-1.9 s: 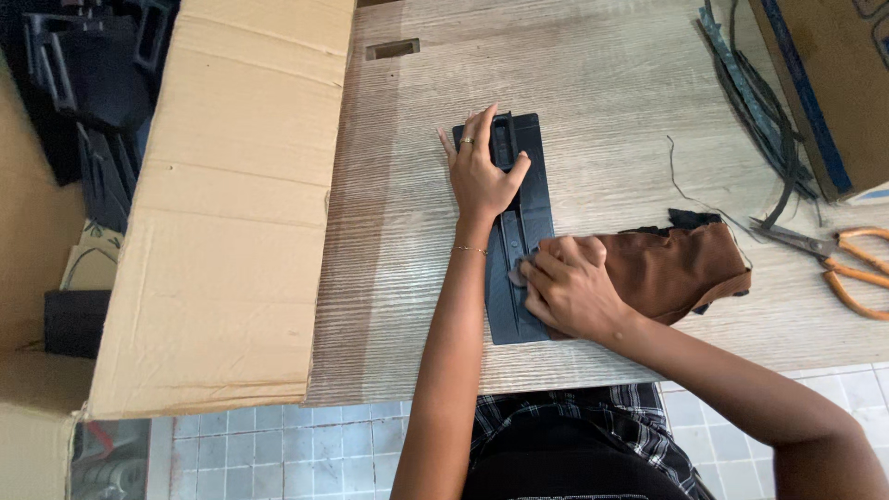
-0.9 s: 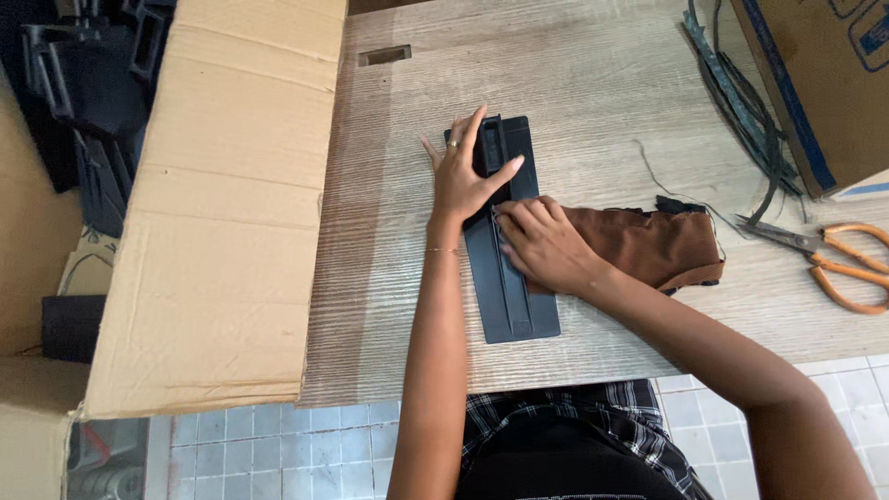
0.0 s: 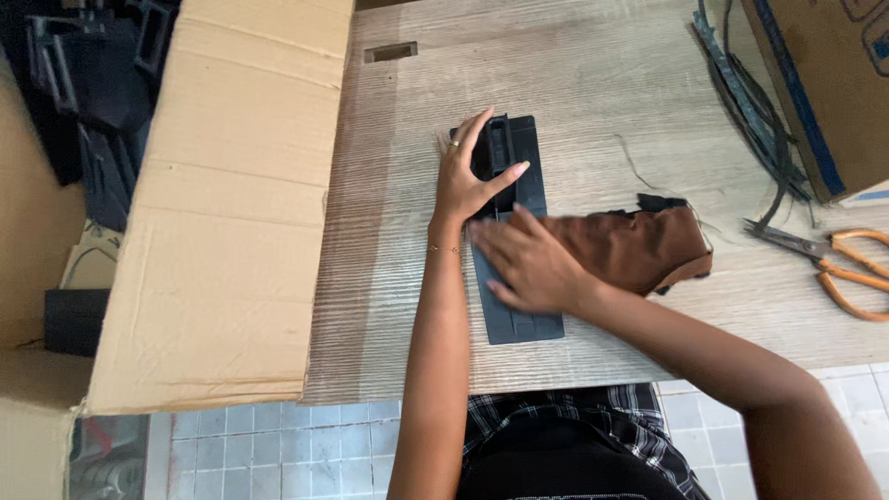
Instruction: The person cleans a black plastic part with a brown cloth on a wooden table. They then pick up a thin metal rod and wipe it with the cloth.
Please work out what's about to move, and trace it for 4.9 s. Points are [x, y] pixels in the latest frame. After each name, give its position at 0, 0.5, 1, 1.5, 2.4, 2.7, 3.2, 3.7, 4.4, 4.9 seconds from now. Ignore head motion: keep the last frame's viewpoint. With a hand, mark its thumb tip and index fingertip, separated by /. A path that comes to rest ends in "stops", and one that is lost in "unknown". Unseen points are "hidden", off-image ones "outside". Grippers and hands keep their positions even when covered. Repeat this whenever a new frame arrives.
brown cloth: [622, 250] [615, 271] [618, 262] [619, 280] [627, 250] [624, 269] [621, 243] [618, 240] [624, 276] [634, 241]
right hand: [486, 284]/[475, 239] [500, 357]/[486, 315] [495, 319]/[495, 274] [518, 383]/[501, 329] [503, 269]/[491, 240] [532, 358]/[509, 323] [490, 264]/[476, 229] [483, 256]/[480, 217] [529, 372]/[502, 330] [509, 273]/[491, 245]

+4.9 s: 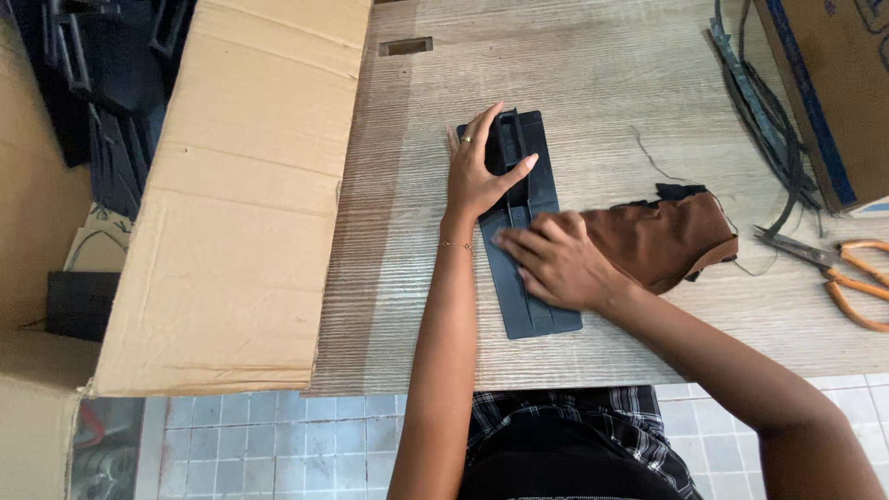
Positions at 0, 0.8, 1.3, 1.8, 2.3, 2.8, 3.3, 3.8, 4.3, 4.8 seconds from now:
brown cloth: [646, 243] [647, 247] [640, 267] [633, 262] [635, 231] [633, 263] [650, 254] [657, 233] [658, 228] [653, 228]
right hand: [519, 271]/[501, 243] [525, 312]/[500, 270] [552, 362]/[513, 334] [539, 364]/[510, 332] [502, 259]/[487, 228] [540, 357]/[512, 332] [573, 349]/[541, 333] [545, 288]/[527, 263] [536, 268]/[522, 239] [523, 257]/[516, 218]

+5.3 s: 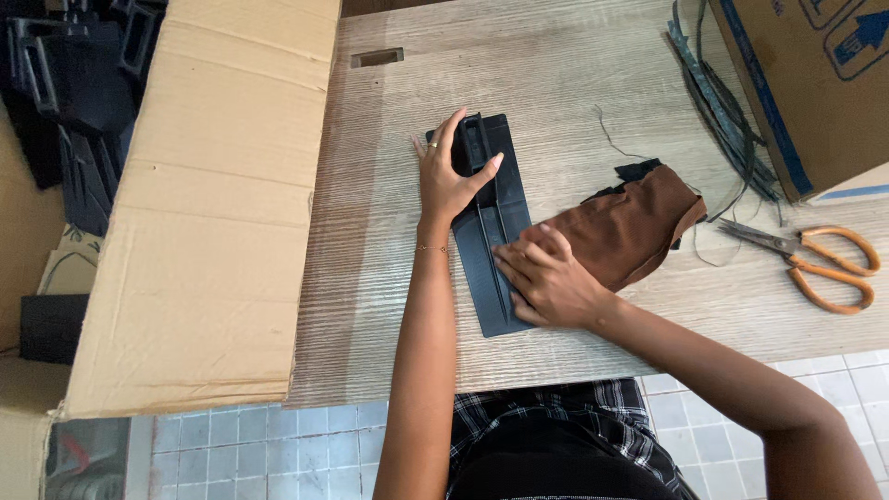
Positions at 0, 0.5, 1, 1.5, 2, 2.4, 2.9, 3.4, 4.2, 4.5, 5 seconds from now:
brown cloth: [617, 231] [617, 253] [615, 222] [616, 223] [614, 224] [609, 238] [614, 261] [617, 218] [614, 227] [615, 252] [636, 203]
left hand: [505, 161]/[465, 107] [504, 159]/[465, 106] [502, 162]/[464, 107] [501, 163]/[464, 110] [502, 161]/[465, 108] [503, 160]/[465, 108] [503, 161]/[464, 109] [464, 142]/[464, 110] [504, 162]/[463, 110] [507, 165]/[463, 110] [508, 171]/[462, 110]
right hand: [512, 296]/[497, 260] [537, 357]/[510, 316] [485, 261]/[487, 221] [491, 275]/[494, 238] [489, 275]/[483, 228] [492, 336]/[494, 268] [545, 395]/[518, 345] [494, 277]/[487, 228] [503, 319]/[495, 267] [534, 379]/[512, 325] [514, 237]/[498, 204]

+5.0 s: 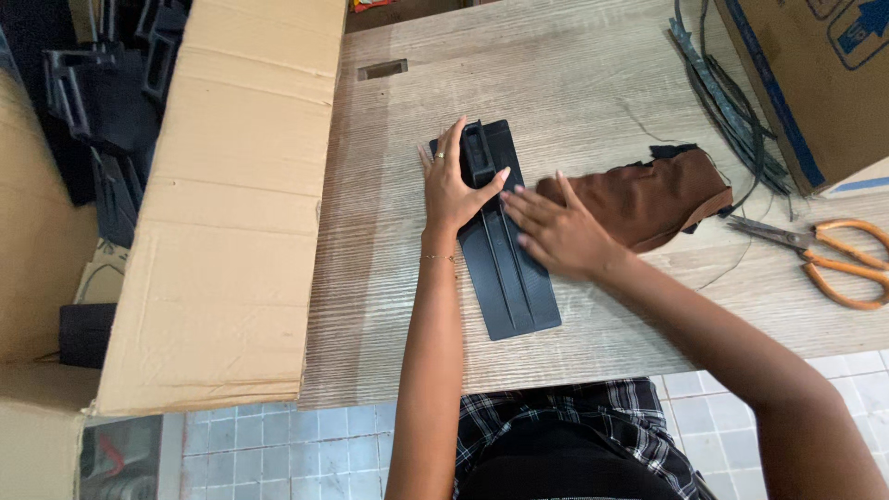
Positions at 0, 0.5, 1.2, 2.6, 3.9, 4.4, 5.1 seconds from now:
black plastic trowel: [493, 229] [496, 237] [492, 240] [462, 231] [539, 194] [586, 200] [586, 197]
brown cloth: [639, 201] [632, 173] [606, 258] [697, 191] [663, 221] [699, 192] [657, 215]
left hand: [510, 175]/[463, 117] [513, 188]/[485, 121] [513, 189]/[495, 126] [558, 161]/[547, 145] [550, 202]/[535, 149] [562, 263]/[573, 196] [551, 242]/[572, 191]
right hand: [518, 239]/[502, 207] [521, 167]/[508, 136] [535, 389]/[497, 337] [583, 262]/[572, 221] [568, 332]/[546, 283] [586, 280]/[576, 230] [539, 281]/[545, 239]

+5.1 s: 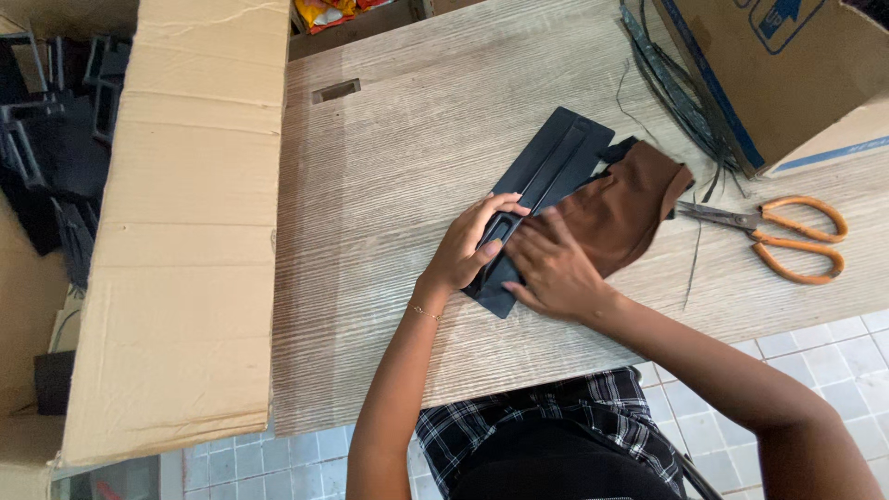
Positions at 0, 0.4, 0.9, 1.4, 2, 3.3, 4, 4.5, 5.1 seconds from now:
black plastic trowel: [532, 203] [535, 209] [516, 204] [514, 207] [511, 228] [476, 236] [479, 235] [475, 233] [471, 230]
brown cloth: [608, 211] [618, 224] [642, 189] [660, 137] [616, 179] [551, 154] [552, 143] [555, 150] [555, 136]
left hand: [501, 250]/[521, 197] [503, 237]/[524, 200] [501, 239]/[511, 205] [514, 254]/[513, 213] [534, 271]/[522, 234] [500, 296]/[500, 233] [501, 292]/[503, 239] [498, 293]/[502, 243] [496, 295]/[501, 248]
right hand: [502, 287]/[505, 244] [501, 346]/[510, 276] [530, 267]/[530, 217] [549, 154]/[558, 117] [527, 218]/[496, 221] [468, 196]/[446, 192] [449, 162]/[442, 144] [470, 193]/[454, 181] [460, 155]/[447, 142]

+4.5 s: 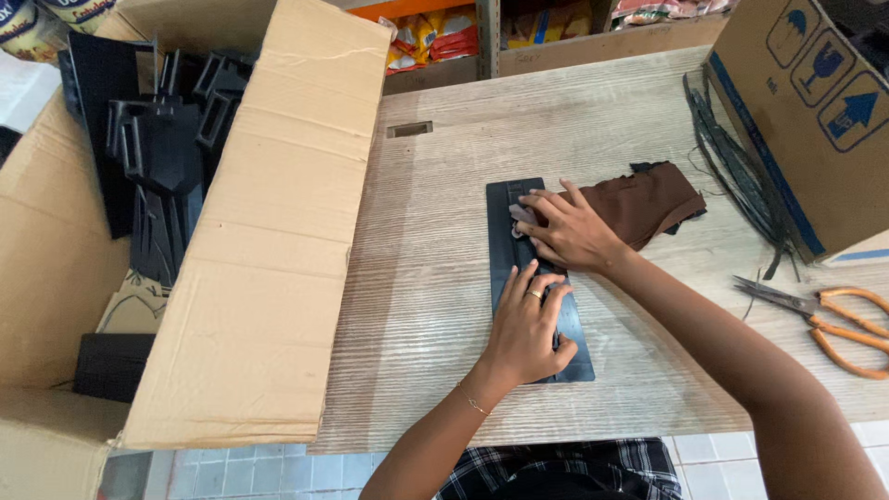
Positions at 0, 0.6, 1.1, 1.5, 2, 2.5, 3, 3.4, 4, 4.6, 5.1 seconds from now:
brown cloth: [625, 210] [622, 197] [611, 208] [623, 219] [635, 224] [648, 224] [656, 219] stops
thin dark grey strip: hidden hidden hidden hidden hidden hidden hidden [751, 221] [743, 193] [679, 230] [641, 252]
left hand: [560, 340]/[569, 291] [558, 341]/[567, 296] [559, 343]/[566, 294] [560, 341]/[563, 293] [561, 341]/[565, 294] [563, 338]/[569, 296] [797, 294]/[780, 261] [761, 242]/[746, 219] [741, 212]/[730, 212] [687, 233]/[679, 225] [650, 254]/[632, 237]
right hand: [533, 239]/[518, 225] [525, 202]/[513, 189] [509, 223]/[490, 211] [525, 228]/[509, 216] [540, 228]/[523, 214] [600, 253]/[596, 228] [769, 241]/[790, 218] [743, 239]/[768, 222] [752, 231]/[768, 219] [702, 248]/[706, 235] [649, 271]/[651, 266]

